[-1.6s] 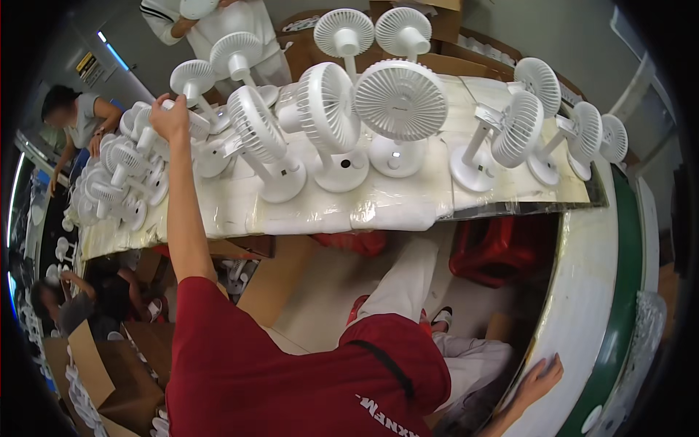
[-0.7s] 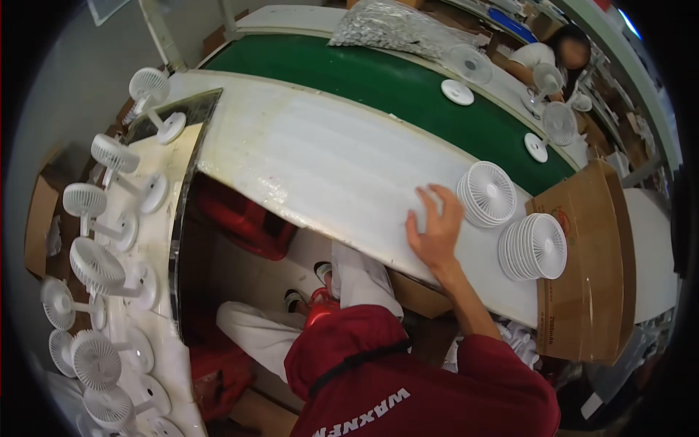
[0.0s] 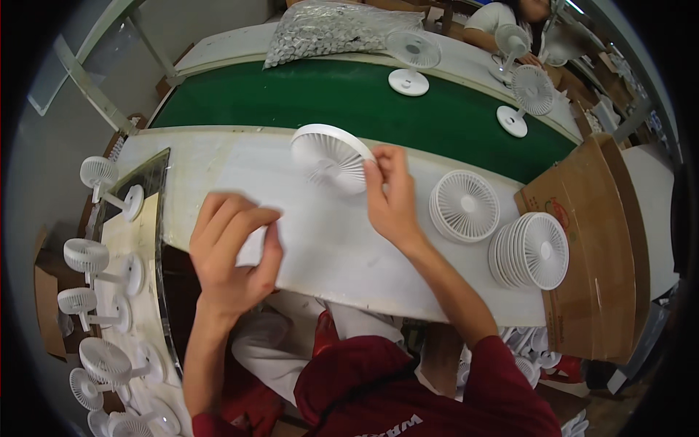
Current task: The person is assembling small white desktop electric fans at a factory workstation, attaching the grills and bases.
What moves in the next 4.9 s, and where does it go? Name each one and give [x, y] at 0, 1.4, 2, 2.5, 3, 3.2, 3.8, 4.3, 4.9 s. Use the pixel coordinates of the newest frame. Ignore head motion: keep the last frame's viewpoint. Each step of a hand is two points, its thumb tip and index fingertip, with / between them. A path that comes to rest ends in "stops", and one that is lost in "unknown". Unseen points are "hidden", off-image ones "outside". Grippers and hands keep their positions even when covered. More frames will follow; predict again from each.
white desk fan: [412, 57] [195, 157] [216, 172] [211, 175] [253, 286] [258, 316] [299, 352] [299, 355] [295, 349]
round white fan grille: [332, 158] [342, 208] [331, 201] [326, 187] [314, 261] [320, 298] [299, 341] [293, 347] [293, 337]
left hand: [267, 230]/[272, 217] [196, 142]/[176, 143] [231, 171]/[204, 158] [229, 172]/[204, 150] [260, 279]/[225, 262] [260, 308]/[227, 293] [269, 334]/[278, 324] [252, 337]/[281, 329] [257, 341]/[272, 332]
right hand: [360, 175]/[366, 160] [333, 188]/[324, 174] [332, 227]/[324, 176] [331, 215]/[331, 162] [321, 290]/[325, 226] [319, 341]/[333, 257] [321, 368]/[270, 328] [325, 367]/[265, 347] [317, 364]/[261, 332]

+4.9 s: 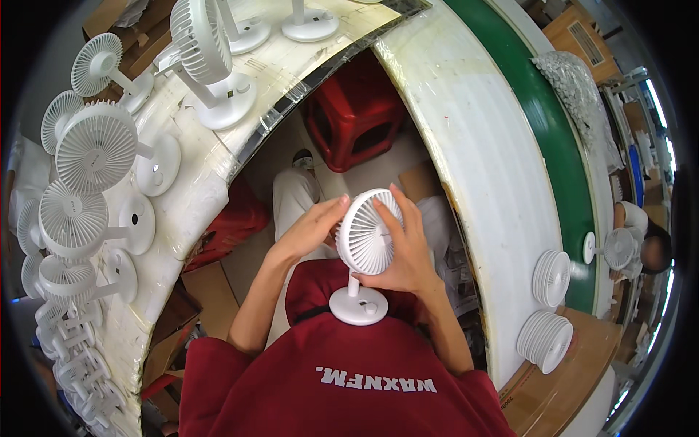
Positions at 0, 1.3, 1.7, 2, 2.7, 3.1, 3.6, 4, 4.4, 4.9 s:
white desk fan: [366, 243] [430, 270] [430, 271] [413, 265] [365, 228] [352, 256] [308, 228] [292, 232] [285, 250] [280, 254]
round white fan grille: [374, 232] [471, 246] [470, 249] [443, 247] [379, 226] [361, 255] [307, 221] [289, 225] [278, 244] [272, 249]
left hand: [348, 204]/[354, 209] [449, 308]/[427, 195] [448, 309]/[425, 197] [422, 299]/[414, 198] [369, 249]/[392, 208] [357, 276]/[378, 237] [293, 203]/[312, 181] [270, 199]/[290, 194] [254, 228]/[265, 213] [250, 238]/[260, 220]
right hand: [363, 269]/[372, 203] [431, 360]/[454, 200] [420, 356]/[443, 206] [405, 336]/[426, 207] [394, 226]/[387, 200] [391, 233]/[365, 238] [291, 247]/[314, 195] [278, 258]/[273, 210] [264, 274]/[258, 231] [261, 279]/[258, 235]

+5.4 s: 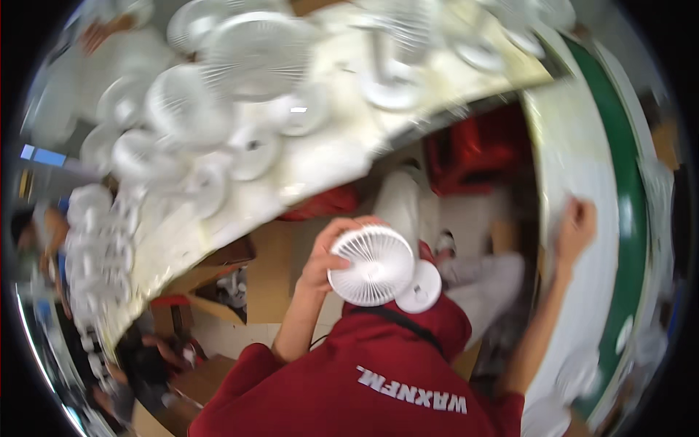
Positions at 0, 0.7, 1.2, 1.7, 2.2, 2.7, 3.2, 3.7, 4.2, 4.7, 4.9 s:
white desk fan: [379, 269] [106, 203] hidden hidden hidden hidden hidden hidden hidden hidden hidden
round white fan grille: [371, 268] [98, 196] hidden hidden hidden hidden hidden hidden hidden hidden hidden
white desk fan: [645, 345] [645, 345] [645, 345] [645, 345] [645, 345] [644, 331] [654, 311] [675, 255] hidden hidden hidden
round white fan grille: [579, 374] [579, 374] [579, 374] [579, 374] [596, 377] [539, 256] [552, 263] [567, 278] [571, 279] [570, 277] [577, 275]
left hand: [341, 261]/[349, 222] [90, 195]/[82, 196] unknown
right hand: [564, 205]/[565, 208] [566, 201]/[562, 212] [545, 208]/[544, 211] [590, 351]/[606, 358] [567, 356]/[565, 371] [542, 247]/[549, 249] [549, 253]/[551, 253] [557, 268]/[558, 267] [568, 270]/[568, 268] [571, 270]/[570, 268] [577, 273]/[576, 271]

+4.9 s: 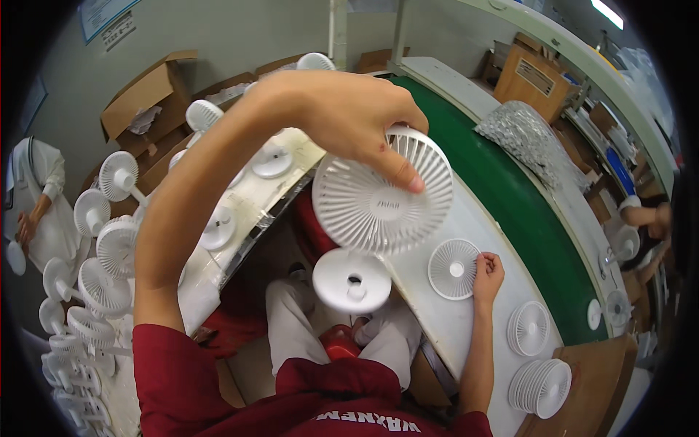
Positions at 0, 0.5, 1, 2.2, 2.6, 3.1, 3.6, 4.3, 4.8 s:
white desk fan: [380, 202] [412, 165] [411, 146] [402, 140] [396, 137] [405, 149] [338, 224] [95, 374] [93, 381]
round white fan grille: [455, 269] [449, 274] [450, 286] [443, 286] [436, 284] [445, 270] [473, 231] [485, 205] [487, 217]
left hand: [409, 192]/[394, 154] [430, 150]/[422, 128] [440, 111]/[426, 115] [423, 97]/[414, 108] [413, 97]/[403, 109] [418, 144]/[415, 118] [385, 196]/[367, 160] [81, 363]/[67, 372] [82, 370]/[63, 370]
right hand: [480, 257]/[479, 256] [474, 263]/[474, 262] [475, 272]/[476, 271] [468, 273]/[469, 271] [461, 271]/[461, 270] [470, 258]/[469, 254] [493, 218]/[491, 217] [489, 186]/[488, 186] [504, 207]/[503, 207]

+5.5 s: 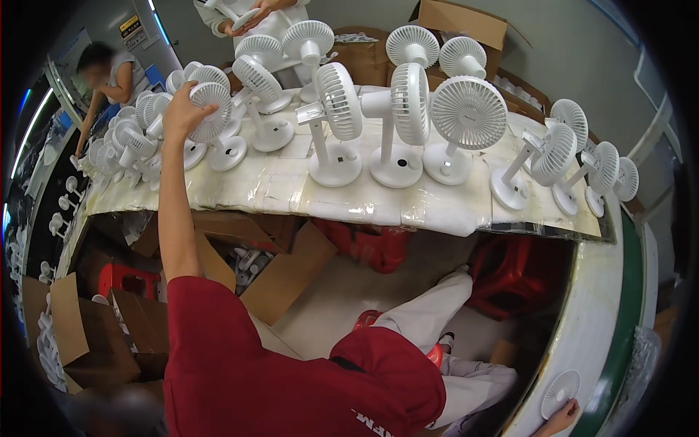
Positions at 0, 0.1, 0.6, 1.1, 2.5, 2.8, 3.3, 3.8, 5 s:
round white fan grille: [560, 394] [559, 395] [538, 409] [519, 376] [510, 380] [515, 390] [515, 389] [497, 394] [505, 384]
white desk fan: hidden hidden hidden hidden [630, 341] [592, 306] [591, 319] [586, 317] [580, 313]
left hand: [214, 106]/[196, 86] [212, 106]/[194, 87] [192, 84]/[194, 69] [531, 374]/[540, 381] [630, 320]/[645, 313] [587, 288]/[606, 282] [576, 305]/[597, 300] [568, 301]/[589, 294] [561, 304]/[586, 284]
right hand: [572, 401]/[571, 401] [570, 402]/[571, 402] outside/[547, 435] [525, 400]/[530, 400] [493, 373]/[505, 368] [511, 400]/[518, 402] [509, 389]/[531, 397] [466, 406]/[503, 394] [486, 369]/[520, 388]

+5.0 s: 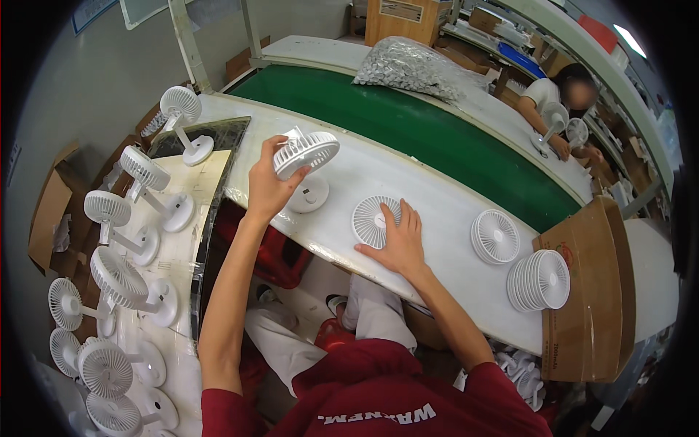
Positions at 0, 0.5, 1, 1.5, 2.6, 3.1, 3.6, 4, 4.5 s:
round white fan grille: [380, 222] [377, 240] [377, 290] [418, 230] [359, 341] [361, 333] [409, 303] [430, 294] [448, 287]
white desk fan: [306, 161] [318, 251] [311, 295] [309, 309] [348, 348] [348, 342] [379, 326] [401, 324] [413, 323]
left hand: [301, 170]/[287, 139] [318, 252]/[287, 218] [322, 299]/[291, 263] [302, 316]/[272, 272] [318, 315]/[342, 315] [342, 331]/[339, 307] [409, 365]/[368, 268] [426, 356]/[371, 266] [427, 352]/[376, 261]
right hand: [361, 244]/[387, 205] [393, 256]/[376, 225] [385, 328]/[374, 265] [391, 258]/[435, 213] [363, 379]/[348, 320] [366, 371]/[352, 308] [398, 380]/[383, 270] [416, 377]/[400, 256] [406, 350]/[402, 256]

